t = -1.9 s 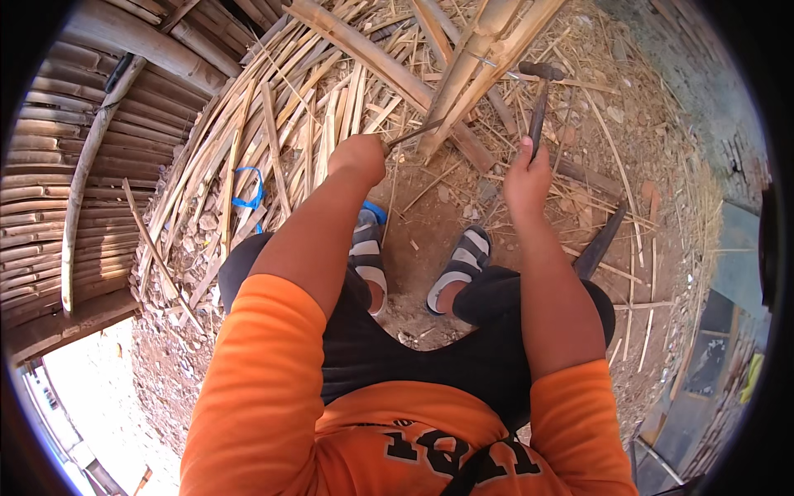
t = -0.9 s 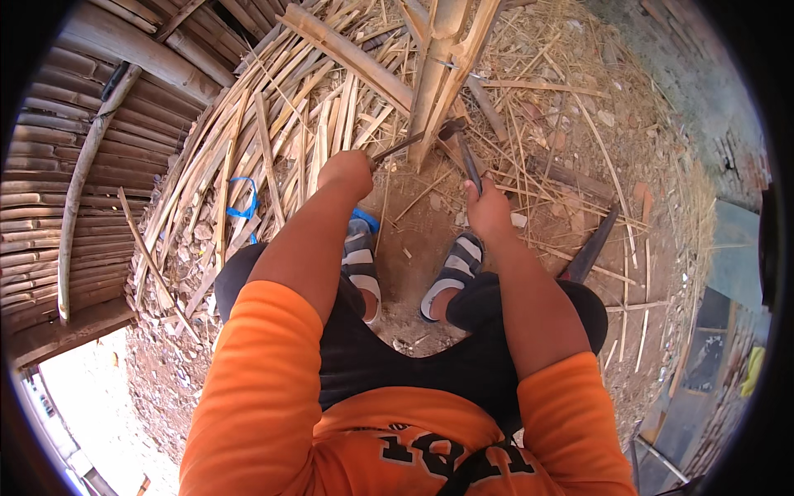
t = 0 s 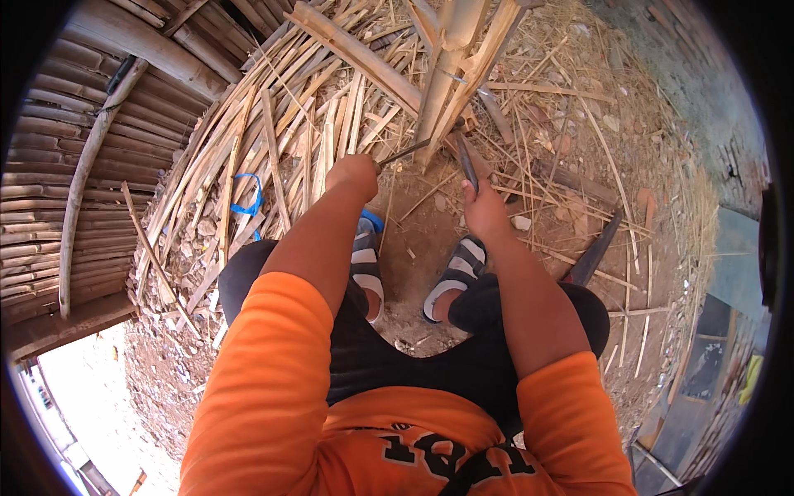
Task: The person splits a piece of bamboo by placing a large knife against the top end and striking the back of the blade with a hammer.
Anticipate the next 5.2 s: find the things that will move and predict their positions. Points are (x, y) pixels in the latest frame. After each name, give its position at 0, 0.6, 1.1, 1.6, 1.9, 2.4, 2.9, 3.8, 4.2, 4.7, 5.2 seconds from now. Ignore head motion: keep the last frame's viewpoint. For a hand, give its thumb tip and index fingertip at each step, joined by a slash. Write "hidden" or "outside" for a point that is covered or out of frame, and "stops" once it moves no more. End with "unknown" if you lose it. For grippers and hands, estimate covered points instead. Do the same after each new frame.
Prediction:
hammer with dark handle: (466, 159) (483, 133) (504, 124) (498, 180) (440, 131) (458, 142) (433, 173) (437, 176) (519, 145) (460, 184) (458, 154)
split bamboo slat: (444, 69) (448, 75) (451, 68) (450, 64) (433, 61) (457, 59) (468, 61) (464, 66) (425, 66) (416, 57) (432, 62)
narrow split bamboo slat: (474, 77) (478, 79) (481, 76) (479, 69) (463, 65) (489, 64) (511, 66) (511, 67) (453, 75) (439, 67) (471, 67)
left hand: (370, 178)/(368, 174) (370, 181)/(372, 177) (369, 182)/(375, 178) (376, 179)/(365, 178) (381, 179)/(363, 179) (380, 176)/(371, 178) (377, 182)/(372, 182) (375, 190)/(372, 187) (368, 190)/(365, 186) (373, 190)/(364, 187) (369, 196)/(366, 192)
right hand: (467, 178)/(477, 189) (477, 161)/(487, 173) (483, 158)/(490, 167) (506, 199)/(520, 212) (456, 175)/(475, 191) (447, 182)/(459, 192) (439, 198)/(452, 206) (442, 200)/(452, 211) (535, 171)/(549, 186) (467, 199)/(477, 203) (462, 169)/(471, 179)

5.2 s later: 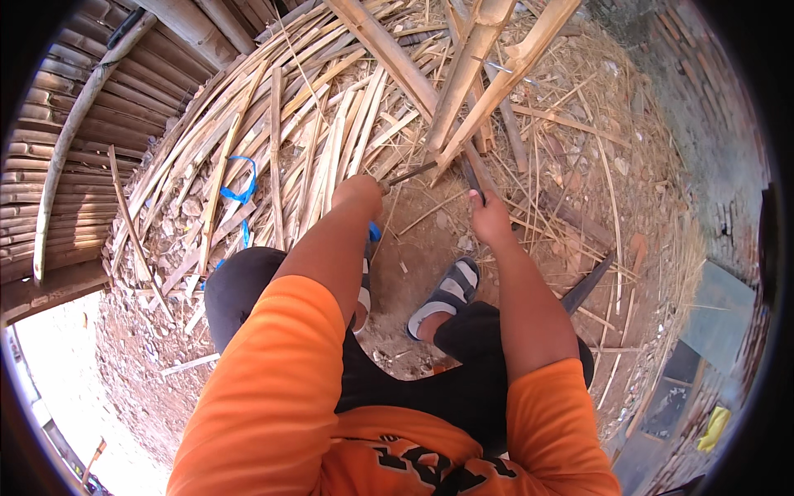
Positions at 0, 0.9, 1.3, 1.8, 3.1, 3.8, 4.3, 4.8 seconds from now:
large knife with wooden handle: (407, 175) (404, 174) (396, 176) (415, 167) (227, 134) (194, 1) (216, 58) (161, 87)
hammer with dark handle: (471, 174) (470, 166) (457, 190) (494, 147) (602, 158) (547, 175) (455, 151) (431, 152)
split bamboo slat: (465, 72) (433, 65) (410, 78) (381, 96) stops
narrow split bamboo slat: (502, 84) (468, 71) (380, 89) (390, 91) (343, 134) (331, 142) stops
left hand: (371, 201)/(368, 195) (375, 202)/(366, 196) (375, 203)/(362, 195) (395, 200)/(372, 190) (308, 279)/(284, 281) (268, 33)/(263, 75) (271, 83)/(266, 117) (201, 97)/(211, 131)
right hand: (473, 190)/(479, 201) (472, 188)/(477, 200) (462, 203)/(471, 211) (493, 172)/(488, 188) (600, 191)/(583, 204) (548, 210)/(556, 216) (454, 186)/(471, 181) (428, 186)/(438, 177)

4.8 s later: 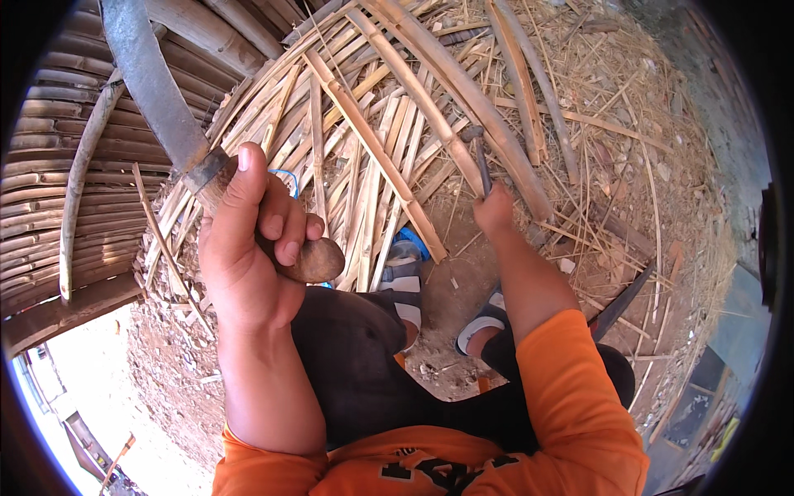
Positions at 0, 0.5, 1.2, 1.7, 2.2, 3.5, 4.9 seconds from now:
large knife with wooden handle: (181, 136) (181, 119) (213, 91) (232, 76) (436, 144) (500, 243) (577, 211)
hammer with dark handle: (481, 162) (469, 174) (545, 175) (567, 173) (632, 146) (643, 184) hidden
split bamboo slat: (424, 102) (418, 113) (432, 122) stops
wide bamboo half: (469, 94) (469, 94) (463, 89) (494, 96) (536, 89) (553, 122) (708, 209)
bamboo half with dark spot: hidden hidden hidden (471, 114) (517, 135) (519, 166) (601, 173)
left hand: (239, 147)/(259, 188) (254, 150)/(269, 180) (281, 134)/(290, 185) (316, 137)/(307, 178) (441, 207)/(418, 225) (461, 288)/(440, 270) (532, 243)/(511, 222)
right hand: (479, 199)/(489, 189) (472, 210)/(483, 203) (530, 211)/(542, 205) (558, 214)/(566, 212) (619, 193)/(614, 186) (624, 204)/(614, 210) unknown

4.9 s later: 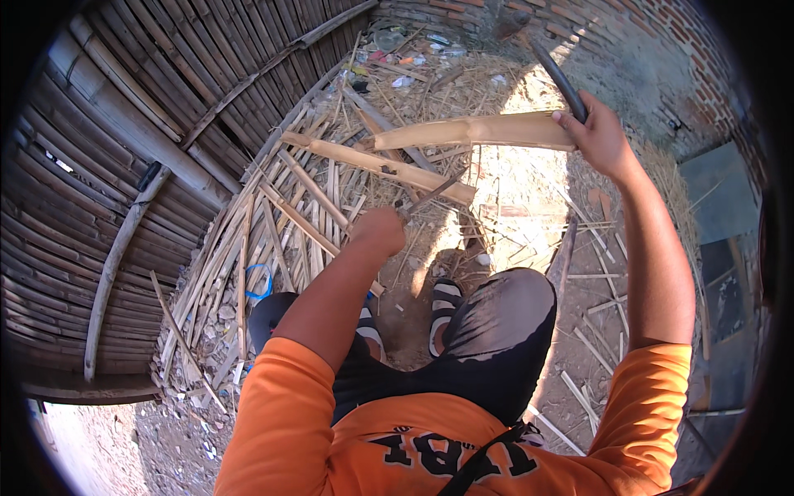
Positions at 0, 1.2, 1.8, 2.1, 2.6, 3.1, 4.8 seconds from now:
large knife with wooden handle: (422, 201) (400, 153) (396, 166) (380, 154) (345, 134) (296, 132) (260, 107)
hammer with dark handle: (551, 68) outside outside outside outside outside outside
wide bamboo half: (474, 130) (459, 107) (434, 87) (408, 69) (366, 105) (348, 114) (320, 135)
bamboo half with dark spot: (378, 165) (305, 285) stops
left hand: (402, 232)/(387, 229) (393, 232)/(373, 223) (397, 261)/(379, 251) (392, 252)/(377, 247) (353, 250)/(336, 238) (305, 249)/(296, 250) (273, 220)/(255, 230)
right hand: (556, 111)/(571, 116) (494, 13)/outside outside outside (397, 6)/outside (343, 38)/(384, 17) (313, 52)/(355, 48)

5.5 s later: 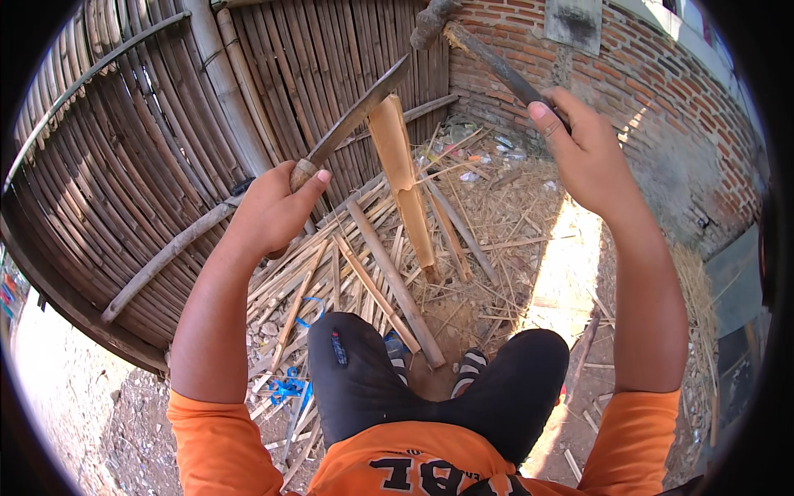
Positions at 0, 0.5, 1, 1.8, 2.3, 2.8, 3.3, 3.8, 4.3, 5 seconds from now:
large knife with wooden handle: (337, 134) (353, 140) (355, 141) (375, 147) (376, 159) (376, 165) (442, 181) (418, 163) (403, 159) (402, 165)
hammer with dark handle: (494, 64) (483, 45) (480, 96) (503, 64) (487, 146) (528, 147) (522, 161) (497, 156) (536, 155) (505, 183)
wide bamboo half: (403, 184) (413, 188) (415, 187) (430, 196) (435, 196) (467, 194) (476, 219) (454, 215) (448, 213) (446, 208)
left hand: (326, 173)/(300, 185) (334, 183)/(309, 193) (338, 180)/(310, 186) (355, 194)/(325, 199) (372, 191)/(348, 203) (424, 159)/(391, 186) (450, 203)/(415, 218) (407, 200)/(380, 207) (383, 205)/(360, 219) (373, 215)/(352, 227)
right hand: (534, 101)/(543, 118) (508, 84)/(517, 104) (519, 110)/(535, 123) (524, 102)/(541, 124) (433, 179)/(459, 172) (496, 147)/(504, 148) (496, 189)/(509, 199) (473, 188)/(486, 198) (489, 173)/(490, 177) (446, 181)/(470, 198)

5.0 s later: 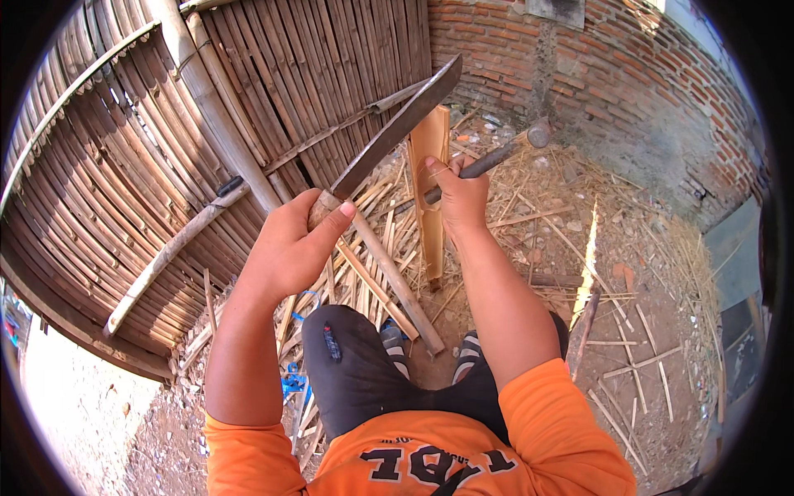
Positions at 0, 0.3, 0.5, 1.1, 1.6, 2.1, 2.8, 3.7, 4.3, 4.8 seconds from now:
large knife with wooden handle: (375, 151) (394, 154) (392, 156) (390, 158) (367, 140) (393, 155) (400, 150) (375, 138) (378, 139) (379, 143)
hammer with dark handle: (489, 161) (494, 178) (491, 179) (487, 182) (489, 183) (484, 186) (548, 198) (491, 61) (480, 60) (539, 31)
left hand: (347, 206)/(329, 219) (366, 222)/(344, 227) (363, 226)/(340, 230) (365, 232)/(339, 231) (356, 225)/(338, 236) (375, 232)/(348, 242) (377, 215)/(345, 219) (352, 200)/(320, 206) (359, 205)/(326, 212) (361, 207)/(328, 221)
right hand: (427, 164)/(453, 180) (433, 162)/(449, 186) (431, 163)/(445, 187) (431, 164)/(443, 191) (431, 164)/(443, 190) (427, 164)/(440, 191) (477, 159)/(493, 193) (545, 95)/(535, 66) (529, 94)/(513, 57) (559, 66)/(545, 24)

